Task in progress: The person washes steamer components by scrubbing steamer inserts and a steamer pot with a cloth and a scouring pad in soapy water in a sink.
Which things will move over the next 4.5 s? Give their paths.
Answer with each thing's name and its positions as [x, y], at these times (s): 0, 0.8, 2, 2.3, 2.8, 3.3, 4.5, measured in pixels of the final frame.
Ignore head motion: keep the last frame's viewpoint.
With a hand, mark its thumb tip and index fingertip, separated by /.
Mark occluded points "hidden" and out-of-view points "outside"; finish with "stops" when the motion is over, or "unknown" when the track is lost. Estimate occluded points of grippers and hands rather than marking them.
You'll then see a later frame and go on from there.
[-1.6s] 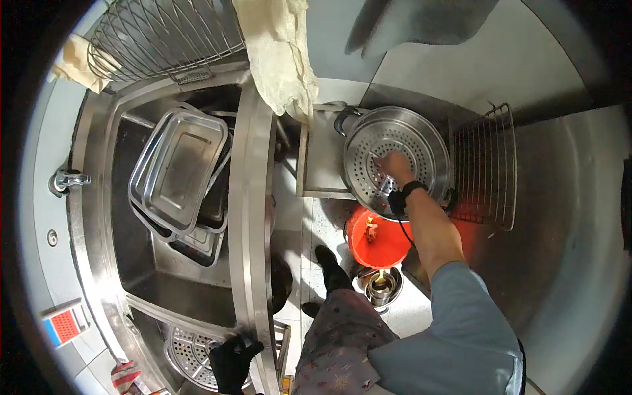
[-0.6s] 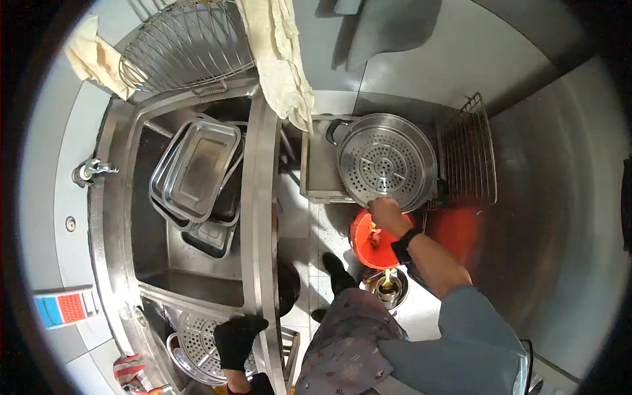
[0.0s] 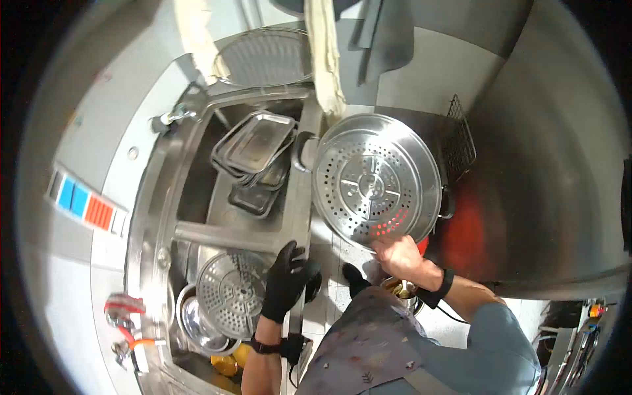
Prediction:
perforated steel steamer pot with black handles: [375, 184] outside outside outside outside stops
left hand: [309, 268]/[297, 247] outside outside outside outside stops
right hand: [381, 254]/[381, 249] outside outside/[224, 394] outside outside outside outside

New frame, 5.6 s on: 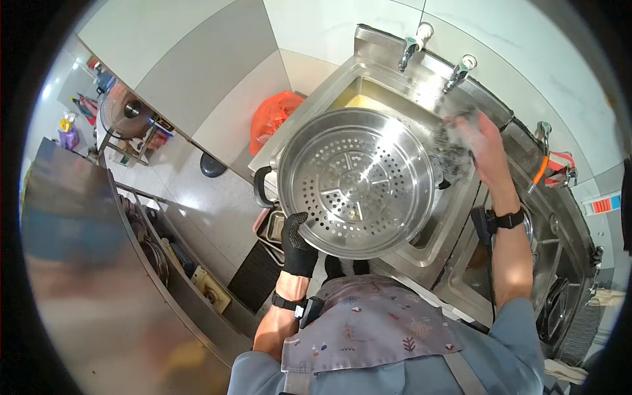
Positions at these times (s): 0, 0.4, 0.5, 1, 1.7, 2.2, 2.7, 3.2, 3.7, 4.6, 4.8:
perforated steel steamer pot with black handles: [355, 185] [355, 189] [355, 189] [354, 192] [351, 195] [347, 195] [349, 195] [347, 194] [347, 191] [351, 190] [352, 192]
gray metal mesh scouring pad: [453, 148] [351, 182] [348, 186] [344, 197] [328, 200] [326, 211] [321, 216] [341, 200] [350, 196] [332, 172] [341, 173]
left hand: [301, 216]/[305, 211] [313, 227]/[310, 216] [314, 224]/[309, 212] [313, 229]/[316, 220] [309, 225]/[307, 215] [309, 223]/[305, 213] [305, 224]/[307, 218] [305, 226]/[307, 216] [304, 223]/[306, 213] [307, 230]/[297, 207] [308, 230]/[298, 208]
right hand: [457, 122]/[452, 113] [355, 189]/[346, 169] [355, 194]/[341, 172] [351, 199]/[340, 193] [334, 198]/[328, 192] [336, 205]/[331, 198] [330, 214]/[326, 204] [338, 193]/[337, 188] [337, 194]/[338, 190] [331, 164]/[331, 157] [337, 166]/[337, 161]

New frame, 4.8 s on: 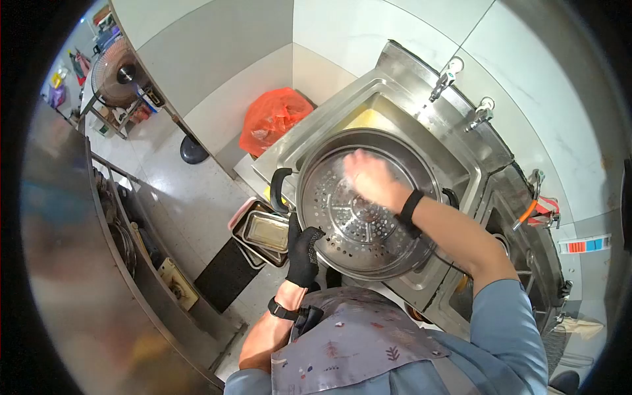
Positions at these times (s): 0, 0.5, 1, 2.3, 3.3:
perforated steel steamer pot with black handles: [368, 203] [368, 206] [369, 208] [403, 179] [403, 177]
gray metal mesh scouring pad: [357, 182] [373, 177] [382, 204] [444, 204] [429, 233]
left hand: [315, 237]/[308, 213] [316, 238]/[311, 214] [313, 235]/[311, 213] [325, 218]/[318, 198] [345, 204]/[331, 171]
right hand: [353, 174]/[353, 169] [366, 169]/[368, 163] [369, 197]/[373, 191] [444, 193]/[445, 184] [433, 234]/[431, 225]

